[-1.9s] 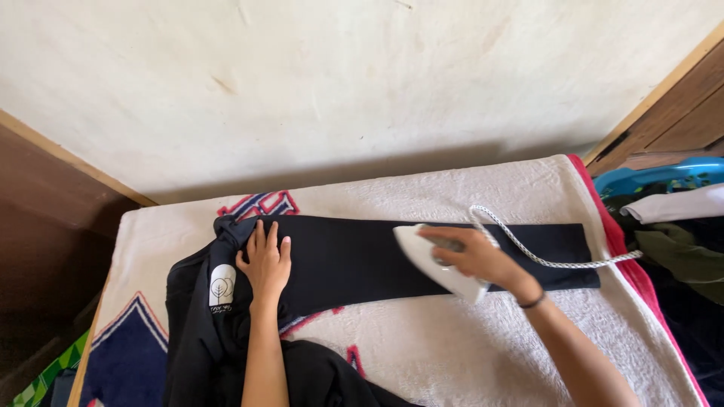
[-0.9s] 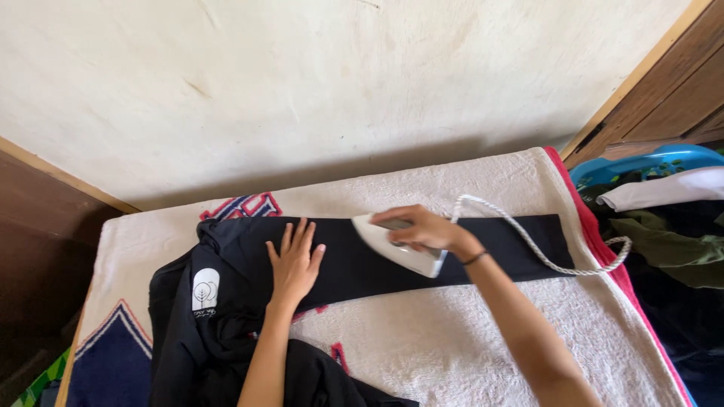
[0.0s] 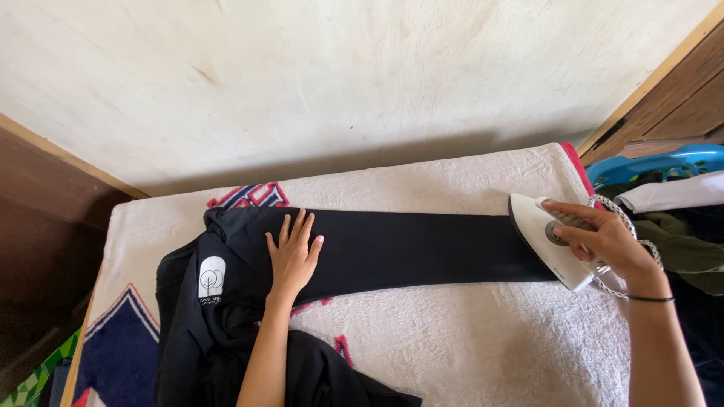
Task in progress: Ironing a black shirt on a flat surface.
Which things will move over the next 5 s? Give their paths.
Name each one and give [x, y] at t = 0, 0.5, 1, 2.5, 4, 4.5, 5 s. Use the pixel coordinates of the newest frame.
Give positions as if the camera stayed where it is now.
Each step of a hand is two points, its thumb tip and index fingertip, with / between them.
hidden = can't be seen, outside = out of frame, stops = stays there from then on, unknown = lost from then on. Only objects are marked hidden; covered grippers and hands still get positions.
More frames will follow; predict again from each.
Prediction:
black long-sleeved shirt: [258, 292] [258, 292] [258, 292] [245, 309] [224, 297] [239, 261] [191, 242]
white corded iron: [551, 240] [449, 247] [496, 237] [565, 166] stops
left hand: [320, 238]/[311, 215] [321, 236]/[311, 214] [319, 238]/[310, 215] [211, 263]/[181, 256] [214, 128]/[261, 122] [181, 67]/[190, 51] [118, 158]/[142, 153]
right hand: [556, 231]/[547, 208] [444, 246]/[427, 231] [489, 225]/[484, 202] [570, 182]/[592, 171] [351, 170]/[349, 142] [372, 306]/[357, 306] [353, 277]/[357, 258]

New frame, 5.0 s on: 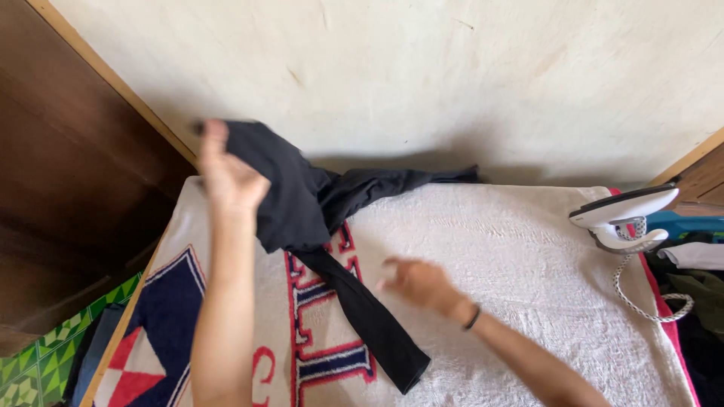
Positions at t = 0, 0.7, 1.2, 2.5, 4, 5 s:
black long-sleeved shirt: [303, 209] [288, 128] [320, 233] [306, 263] [316, 249] [315, 258]
left hand: [211, 135]/[231, 134] [183, 39]/[182, 49] [238, 251]/[263, 240] [260, 292]/[244, 289] [315, 328]/[340, 281] [289, 321]/[319, 288]
right hand: [385, 283]/[391, 266] [554, 181]/[538, 190] [541, 268]/[548, 242] [562, 259]/[567, 262] [582, 297]/[594, 277] [609, 307]/[607, 295]

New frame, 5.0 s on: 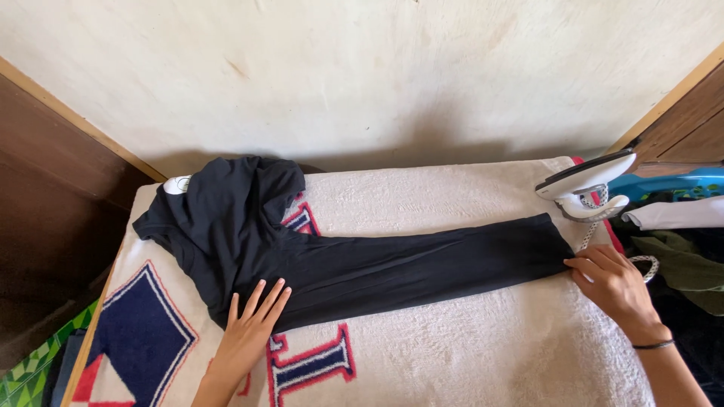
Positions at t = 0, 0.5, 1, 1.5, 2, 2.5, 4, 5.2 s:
white corded iron: [586, 187] [586, 187] [584, 191] [612, 262] [544, 263] [536, 248] [497, 270] [427, 264]
left hand: [259, 324]/[287, 287] [409, 290]/[416, 260] [430, 269]/[423, 256] [452, 238]/[444, 229] [460, 235]/[450, 232] [462, 232]/[454, 231] [428, 235]/[423, 233] [368, 247]/[365, 241]
right hand: [572, 272]/[570, 260] [466, 292]/[458, 259] [585, 216]/[597, 205] [605, 248]/[625, 232] [541, 245]/[545, 227] [535, 225]/[537, 207] [481, 266]/[473, 251] [409, 264]/[402, 253]

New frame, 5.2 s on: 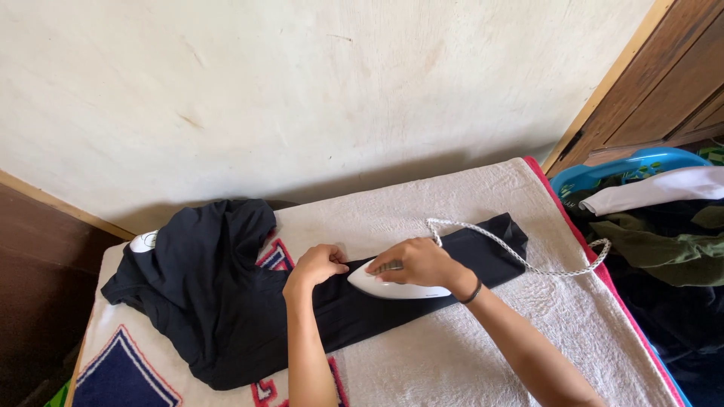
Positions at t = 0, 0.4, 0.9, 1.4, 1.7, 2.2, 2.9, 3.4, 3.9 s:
white corded iron: [402, 278] [400, 276] [414, 280] [394, 289] [392, 289] [480, 273] [284, 299] [436, 280] [366, 287]
left hand: [345, 269]/[341, 264] [358, 249]/[352, 246] [423, 282]/[407, 266] [313, 260]/[312, 258] [287, 271]/[280, 268] [260, 264]/[249, 276] [227, 269]/[229, 266] [251, 281]/[247, 269] [235, 280]/[243, 269]
right hand: [381, 282]/[374, 272] [481, 239]/[474, 217] [569, 259]/[567, 256] [480, 279]/[479, 262] [381, 287]/[368, 269] [467, 262]/[458, 249] [259, 297]/[249, 289] [418, 277]/[408, 264] [348, 291]/[336, 281]

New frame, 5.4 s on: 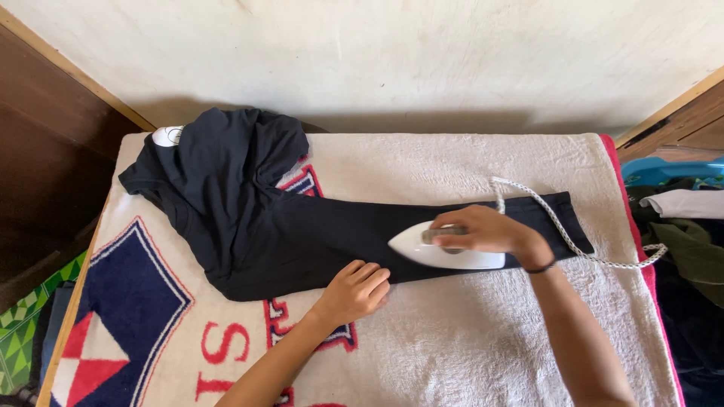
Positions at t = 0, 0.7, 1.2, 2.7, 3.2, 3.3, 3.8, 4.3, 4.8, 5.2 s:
white corded iron: [449, 244] [480, 270] [338, 274] [283, 289] [480, 246] [470, 245] [298, 239] [338, 273] [311, 238] [368, 235]
left hand: [384, 292]/[381, 286] [308, 290]/[318, 277] [225, 295]/[235, 266] [189, 246]/[154, 242] [281, 211]/[285, 195] [280, 210]/[280, 199] [256, 196]/[257, 186] [251, 197]/[255, 192] [262, 200]/[269, 197] [261, 204]/[267, 195]
right hand: [434, 242]/[431, 234] [467, 268]/[461, 263] [308, 279]/[314, 270] [250, 294]/[260, 278] [463, 235]/[462, 233] [452, 236]/[451, 231] [266, 230]/[277, 220] [305, 271]/[313, 264] [281, 224]/[291, 217] [340, 216]/[348, 206]

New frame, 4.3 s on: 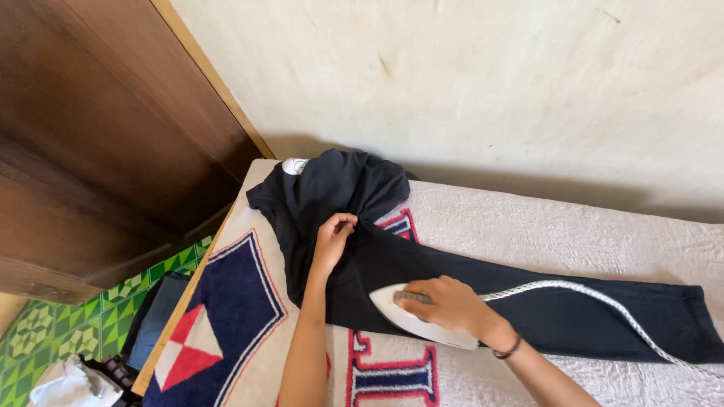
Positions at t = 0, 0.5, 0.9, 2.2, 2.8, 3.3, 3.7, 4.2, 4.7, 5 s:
white corded iron: [423, 314] [402, 274] [459, 283] [376, 299] [385, 304] [413, 309] [402, 282] [396, 323] [435, 281] [522, 309]
left hand: [350, 223]/[355, 220] [362, 228]/[369, 227] [360, 232]/[368, 225] [340, 232]/[350, 229] [345, 236]/[354, 233] [361, 238]/[366, 235] [353, 243]/[356, 236] [347, 237]/[353, 233] [371, 251]/[372, 240] [408, 277]/[404, 249]
right hand: [400, 305]/[403, 300] [383, 256]/[391, 250] [441, 259]/[447, 251] [346, 287]/[355, 285] [363, 300]/[364, 289] [393, 308]/[391, 298] [381, 269]/[390, 259] [379, 330]/[377, 313] [417, 269]/[423, 253] [507, 294]/[516, 278]

